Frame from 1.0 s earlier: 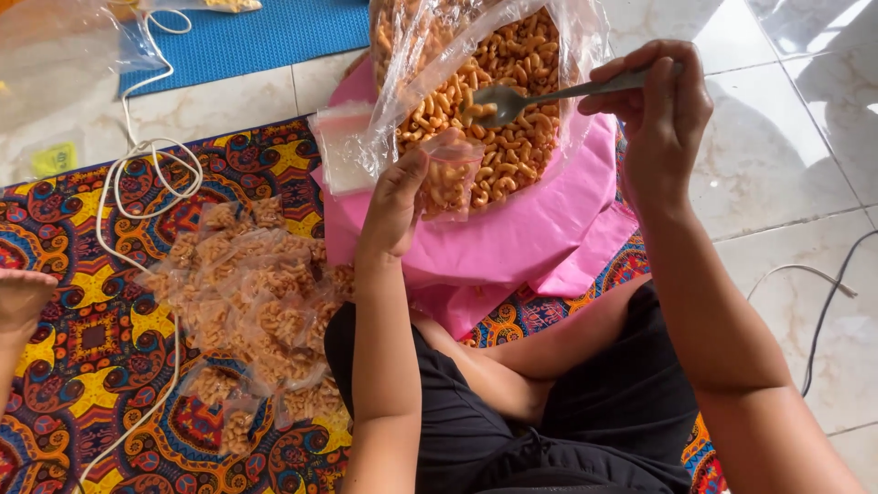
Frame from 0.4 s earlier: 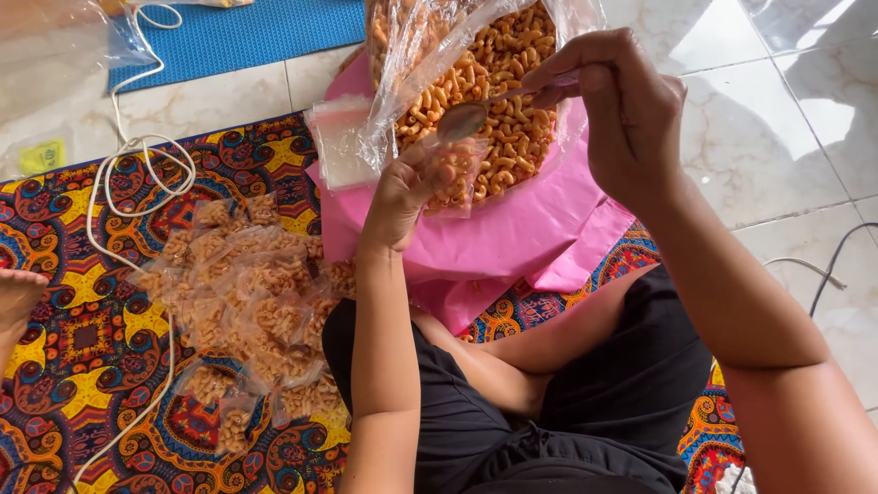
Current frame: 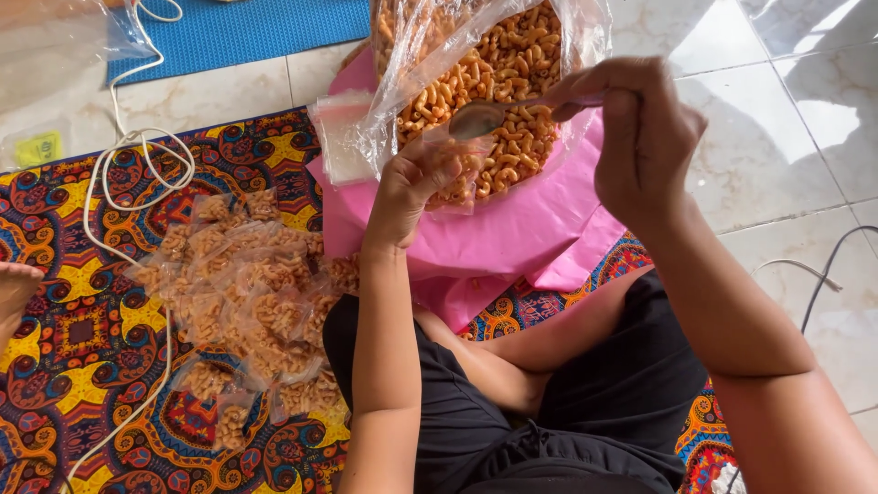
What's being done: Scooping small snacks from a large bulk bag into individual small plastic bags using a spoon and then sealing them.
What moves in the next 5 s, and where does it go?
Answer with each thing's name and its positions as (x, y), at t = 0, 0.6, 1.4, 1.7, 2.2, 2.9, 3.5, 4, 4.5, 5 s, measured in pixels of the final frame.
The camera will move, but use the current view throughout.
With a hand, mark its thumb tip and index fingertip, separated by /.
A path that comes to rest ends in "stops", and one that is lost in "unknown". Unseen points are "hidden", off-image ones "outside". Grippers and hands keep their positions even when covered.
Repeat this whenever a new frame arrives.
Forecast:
metal spoon: (532, 103) (543, 113) (606, 110) (597, 237) (584, 238) (567, 240) (572, 290) (604, 310) (575, 289) (589, 230)
small zip bag of snacks: (457, 174) (456, 176) (454, 182) (468, 183) (473, 185) (481, 188) (487, 267) hidden hidden hidden
left hand: (454, 171)/(451, 141) (462, 180)/(460, 147) (461, 174)/(467, 160) (468, 166)/(473, 140) (494, 184)/(489, 159) (499, 184)/(495, 179) (470, 259)/(472, 253) (239, 294)/(209, 288) (300, 95)/(275, 82) (319, 84)/(303, 82)
right hand: (614, 79)/(591, 83) (639, 78)/(616, 80) (782, 100)/(711, 95) (533, 143)/(524, 135) (502, 174)/(510, 169) (512, 182)/(516, 179) (525, 247)/(527, 244) (592, 248)/(571, 246) (581, 237)/(556, 218) (614, 206)/(573, 202)

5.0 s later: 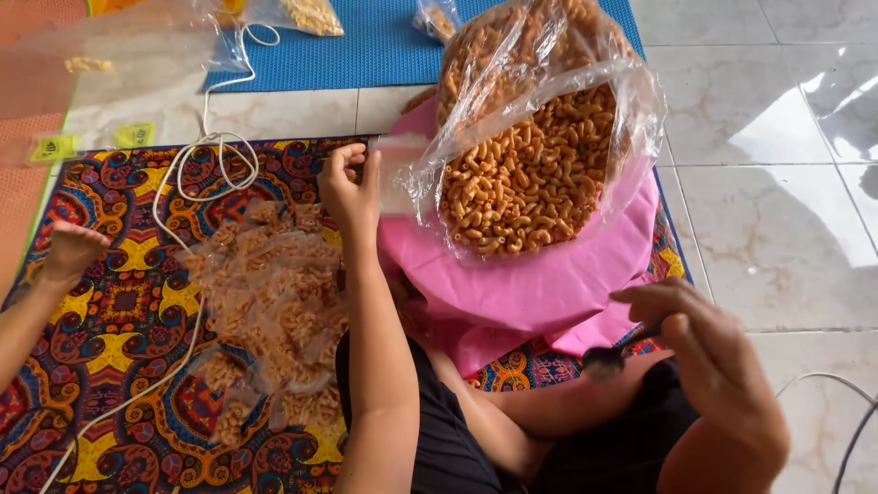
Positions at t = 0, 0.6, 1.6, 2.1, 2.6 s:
metal spoon: (635, 338) (526, 217) (543, 204) (553, 191) (637, 215)
small empty clear zip bag: hidden (383, 184) (394, 179) (342, 190) (473, 224)
left hand: (377, 154)/(363, 150) (375, 164)/(368, 168) (378, 162)/(377, 164) (312, 177)/(299, 170) (459, 205)/(454, 179)
right hand: (665, 319)/(619, 303) (609, 211)/(578, 214) (614, 192)/(593, 199) (648, 184)/(618, 192) (595, 185)/(578, 188)

